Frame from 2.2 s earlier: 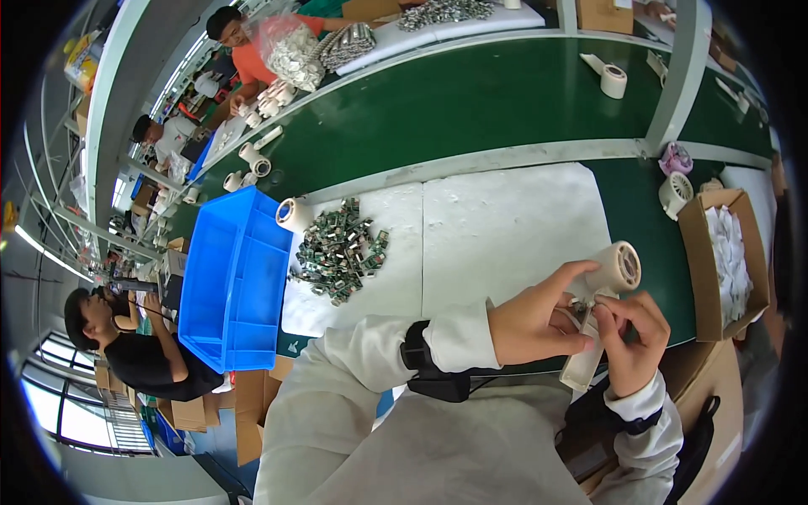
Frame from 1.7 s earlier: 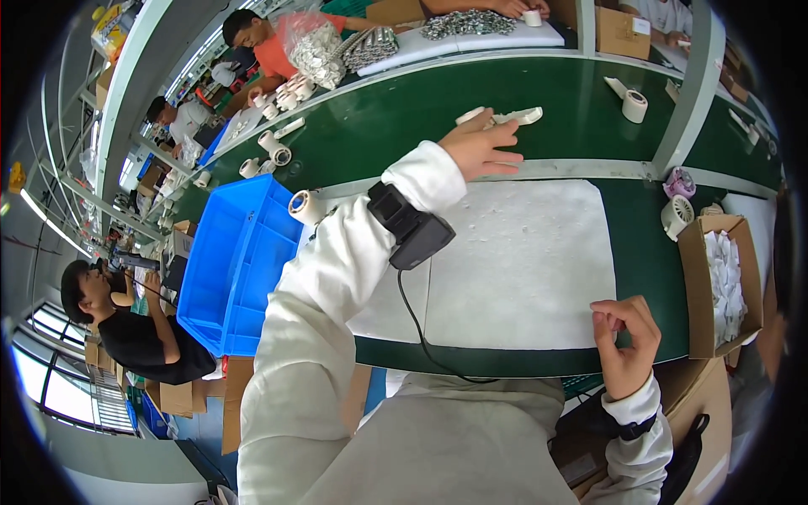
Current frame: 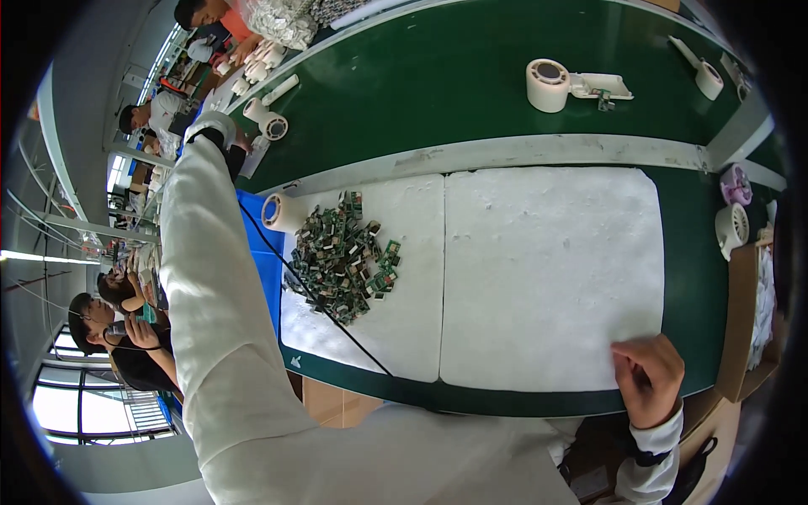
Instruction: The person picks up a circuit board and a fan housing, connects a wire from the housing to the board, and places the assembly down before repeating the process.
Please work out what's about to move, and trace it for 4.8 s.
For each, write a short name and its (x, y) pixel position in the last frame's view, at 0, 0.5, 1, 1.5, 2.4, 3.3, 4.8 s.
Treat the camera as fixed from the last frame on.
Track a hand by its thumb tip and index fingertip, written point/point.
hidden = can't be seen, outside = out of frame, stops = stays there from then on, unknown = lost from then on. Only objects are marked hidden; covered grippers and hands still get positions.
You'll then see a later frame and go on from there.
cream handheld fan housing: (264, 140) (264, 140) (465, 111) (631, 343) (624, 363) (618, 365) (625, 378)
small green circuit board: hidden hidden hidden hidden hidden (390, 272) (595, 372)
left hand: (249, 140)/(249, 138) (259, 157)/(257, 153) (426, 122)/(422, 122) (572, 370)/(563, 356) (584, 380)/(580, 372) (390, 282)/(389, 265) (571, 372)/(599, 360)
right hand: (623, 351)/(619, 346) (624, 362)/(624, 354) (619, 362)/(618, 355) (610, 363)/(612, 346) (598, 384)/(603, 376) (598, 379)/(603, 363) (602, 384)/(607, 375)

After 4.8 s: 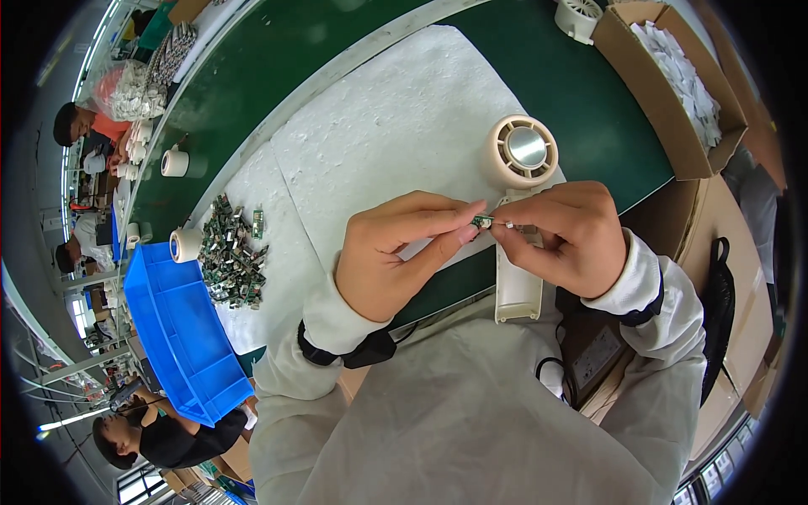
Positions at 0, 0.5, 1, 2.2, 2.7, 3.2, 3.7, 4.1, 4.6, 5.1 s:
cream handheld fan housing: (520, 208) (520, 212) (515, 209) (522, 192) (527, 205) outside outside stops
small green circuit board: (482, 222) (473, 226) (458, 220) (569, 212) (553, 218) (402, 70) (279, 2) stops
round cream fan head with wire: (174, 163) (174, 163) (174, 163) (174, 163) (174, 163) (174, 163) (174, 163) (225, 90) (174, 171) (197, 207)
left hand: (460, 237)/(480, 208) (467, 242)/(486, 211) (463, 222)/(475, 189) (473, 231)/(500, 200) (487, 246)/(465, 155) (310, 2)/(277, 9) (226, 87)/(205, 86) (248, 87)/(221, 87) (183, 180)/(160, 164) (203, 220)/(185, 200)
right hand: (508, 232)/(502, 219) (508, 233)/(502, 214) (507, 233)/(495, 214) (512, 236)/(514, 216) (513, 221)/(515, 196) (512, 215)/(516, 192) (508, 201)/(517, 193) (504, 208)/(528, 208) (520, 204)/(544, 207) (521, 204)/(544, 206)

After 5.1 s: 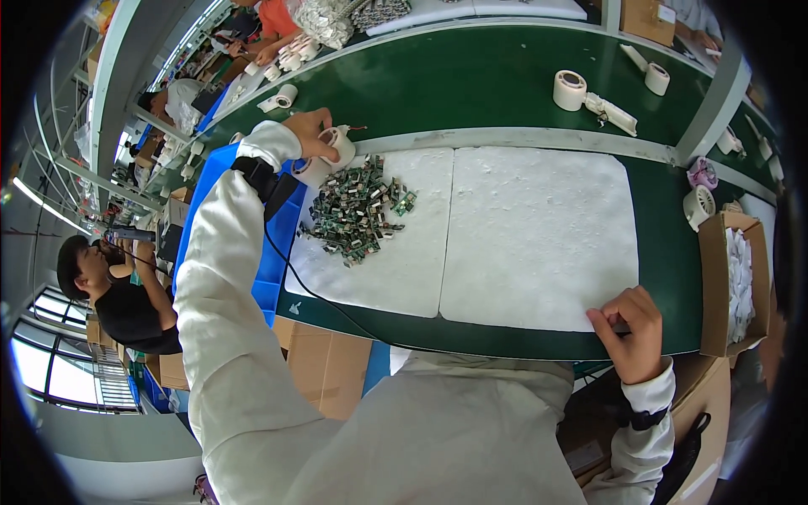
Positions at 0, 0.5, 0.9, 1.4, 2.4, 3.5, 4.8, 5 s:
small green circuit board: hidden hidden hidden hidden hidden (492, 246) (476, 220) (478, 223)
left hand: (334, 161)/(325, 133) (340, 162)/(324, 136) (353, 168)/(337, 141) (386, 163)/(379, 145) (420, 180)/(427, 168) (494, 265)/(498, 236) (464, 219)/(471, 206) (464, 217)/(477, 203)
right hand: (597, 314)/(612, 323) (596, 312)/(612, 320) (600, 313)/(617, 321) (597, 313)/(612, 321) (597, 316)/(610, 323) (499, 258)/(505, 233) (476, 217)/(459, 198) (476, 216)/(462, 197)

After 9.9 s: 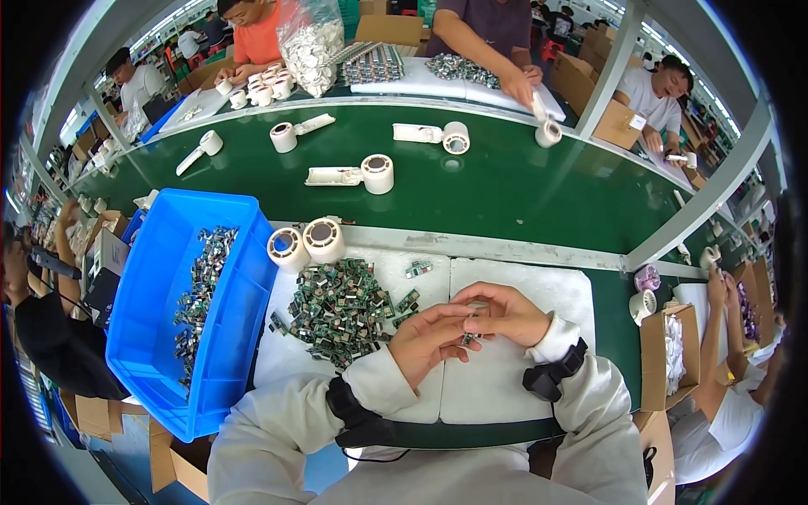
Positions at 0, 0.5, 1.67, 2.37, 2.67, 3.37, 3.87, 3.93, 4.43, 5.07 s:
small green circuit board: (468, 336) (468, 335) (498, 325) (487, 351) (493, 373) (536, 411) (532, 359) (533, 360) (532, 362) (540, 368)
cream handheld fan housing: (356, 175) (356, 175) (410, 174) (563, 394) (601, 376) (586, 364) (584, 363) (585, 364) (585, 368) (586, 373)
left hand: (460, 323)/(474, 313) (459, 321)/(472, 312) (495, 324)/(505, 310) (488, 352)/(495, 339) (493, 381)/(501, 364) (525, 416)/(543, 403) (530, 364)/(535, 350) (530, 365)/(535, 350) (528, 369)/(536, 351) (529, 372)/(546, 356)
right hand: (467, 326)/(452, 305) (466, 325)/(452, 302) (421, 175)/(441, 153) (589, 368)/(586, 324) (587, 365)/(586, 337) (546, 376)/(546, 365) (547, 378)/(546, 365) (549, 378)/(547, 365) (550, 375)/(548, 365) (555, 376)/(556, 365)

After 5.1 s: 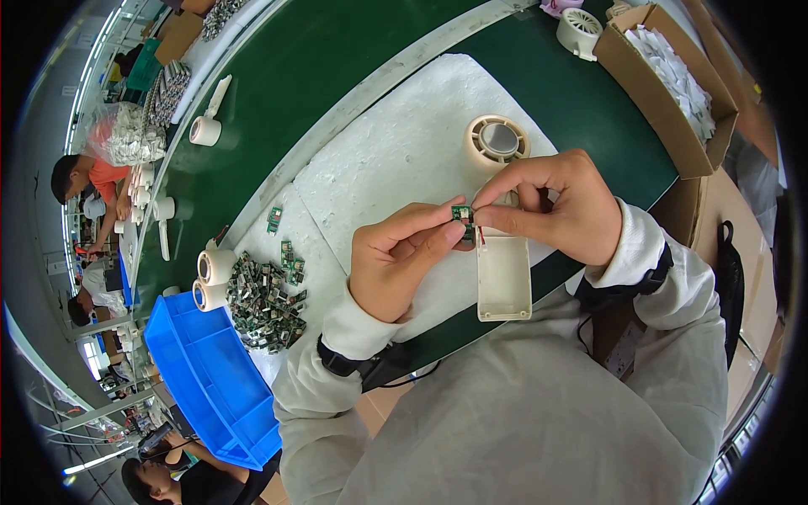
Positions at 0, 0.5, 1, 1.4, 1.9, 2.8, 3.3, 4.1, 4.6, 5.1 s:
small green circuit board: (463, 221) (464, 225) (466, 225) (467, 226) (468, 226) (464, 218) (461, 217) (456, 207) (450, 214) (460, 200)
cream handheld fan housing: (501, 212) (501, 218) (502, 217) (502, 216) (501, 217) (493, 199) (491, 199) (487, 189) (480, 192) (488, 186)
left hand: (451, 235)/(460, 201) (450, 240)/(462, 207) (451, 238)/(463, 205) (452, 239)/(465, 208) (455, 244)/(466, 214) (457, 229)/(465, 199) (454, 227)/(461, 199) (450, 220)/(455, 194) (442, 224)/(448, 199) (451, 216)/(455, 189)

